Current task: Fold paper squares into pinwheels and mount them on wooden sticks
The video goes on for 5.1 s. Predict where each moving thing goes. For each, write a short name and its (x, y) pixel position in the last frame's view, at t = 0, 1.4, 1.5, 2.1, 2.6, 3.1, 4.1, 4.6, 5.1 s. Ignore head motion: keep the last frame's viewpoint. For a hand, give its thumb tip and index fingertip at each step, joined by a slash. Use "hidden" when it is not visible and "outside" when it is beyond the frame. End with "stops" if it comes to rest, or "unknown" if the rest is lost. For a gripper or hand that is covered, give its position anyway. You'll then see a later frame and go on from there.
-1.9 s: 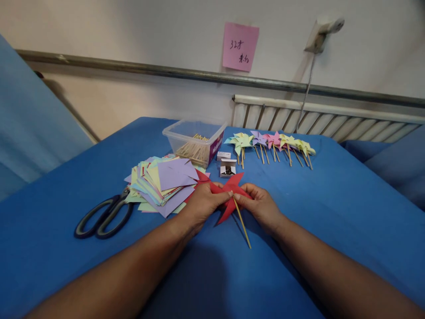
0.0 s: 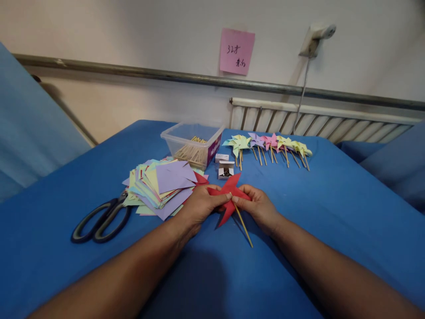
red paper pinwheel on wooden stick: (229, 195) (217, 184) (218, 184) (229, 174) (221, 182) (226, 190) (225, 189) (221, 184) (225, 190)
left hand: (234, 195)/(227, 199) (219, 182)/(213, 188) (219, 182)/(214, 188) (212, 173)/(217, 177) (224, 181)/(221, 185) (230, 188)/(229, 192) (229, 187)/(231, 193) (225, 183)/(226, 180) (230, 188)/(232, 187)
right hand: (231, 198)/(236, 200) (226, 202)/(234, 203) (226, 202)/(233, 205) (231, 191)/(236, 196) (228, 197)/(231, 204) (228, 200)/(234, 199) (228, 199)/(235, 198) (230, 200)/(239, 186) (230, 199)/(233, 197)

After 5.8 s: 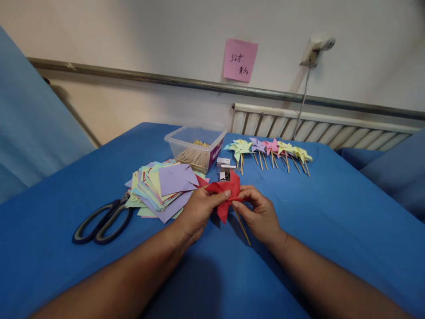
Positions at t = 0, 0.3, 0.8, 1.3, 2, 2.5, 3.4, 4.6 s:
red paper pinwheel on wooden stick: (227, 194) (227, 194) (227, 195) (228, 194) (228, 196) (223, 191) (225, 188) (233, 188)
left hand: (233, 193)/(234, 189) (232, 192)/(234, 187) (233, 193)/(235, 189) (233, 191)/(236, 189) (235, 193)/(238, 192) (227, 185)/(230, 191) (228, 187)/(232, 196) (231, 188)/(235, 193)
right hand: (234, 203)/(236, 202) (231, 207)/(236, 202) (234, 202)/(238, 202) (243, 192)/(243, 195) (240, 191)/(241, 199) (228, 208)/(228, 204) (231, 201)/(232, 201) (237, 196)/(234, 202)

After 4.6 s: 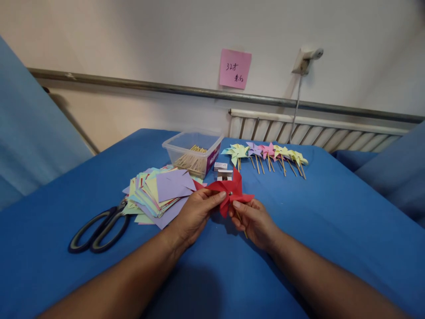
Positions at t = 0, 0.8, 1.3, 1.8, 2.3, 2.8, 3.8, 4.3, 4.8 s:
red paper pinwheel on wooden stick: (230, 193) (226, 199) (230, 208) (235, 202) (235, 202) (234, 203) stops
left hand: (227, 193)/(232, 198) (233, 200)/(232, 193) (236, 210)/(229, 207) (230, 199)/(231, 205) (226, 194)/(232, 205) (229, 199)/(232, 206) (227, 195)/(231, 204) (233, 203)/(227, 208) (234, 203)/(227, 207)
right hand: (233, 201)/(231, 207) (238, 197)/(238, 202) (233, 206)/(230, 201) (237, 201)/(234, 199) (237, 203)/(233, 201) (236, 204)/(234, 201) (235, 204)/(231, 201) (235, 205)/(235, 194) (235, 204)/(233, 191)

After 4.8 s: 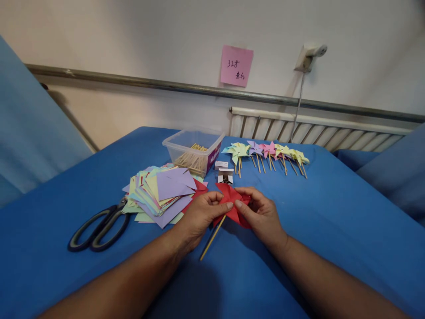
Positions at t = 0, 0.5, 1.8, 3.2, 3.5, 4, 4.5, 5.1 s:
red paper pinwheel on wooden stick: (233, 204) (234, 205) (238, 214) stops
left hand: (235, 202)/(228, 206) (236, 203)/(227, 204) (241, 214)/(237, 211) (239, 216)/(233, 217) (239, 217)/(235, 217) (238, 216)/(234, 216) (238, 215)/(234, 215) (239, 214)/(234, 211)
right hand: (236, 203)/(234, 190) (246, 192)/(237, 200) (241, 194)/(243, 203) (238, 200)/(241, 205) (237, 202)/(239, 207) stops

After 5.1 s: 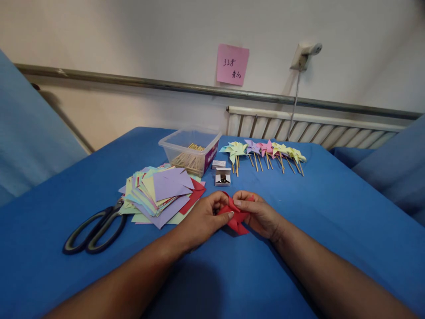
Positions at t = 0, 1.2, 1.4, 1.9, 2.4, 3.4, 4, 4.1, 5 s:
red paper pinwheel on wooden stick: (235, 214) (223, 193) (225, 195) (225, 198) (219, 187) (228, 167) (252, 149) (252, 149) (245, 149)
left hand: (236, 213)/(232, 210) (225, 194)/(214, 188) (226, 195)/(216, 189) (229, 199)/(216, 195) (219, 187)/(208, 186) (221, 190)/(209, 181) (228, 199)/(222, 197) (228, 201)/(223, 199) (231, 210)/(228, 206)
right hand: (235, 203)/(236, 204) (211, 224)/(213, 223) (213, 223)/(214, 221) (228, 205)/(227, 196) (219, 213)/(219, 206) (220, 206)/(225, 208) (248, 170)/(249, 172) stops

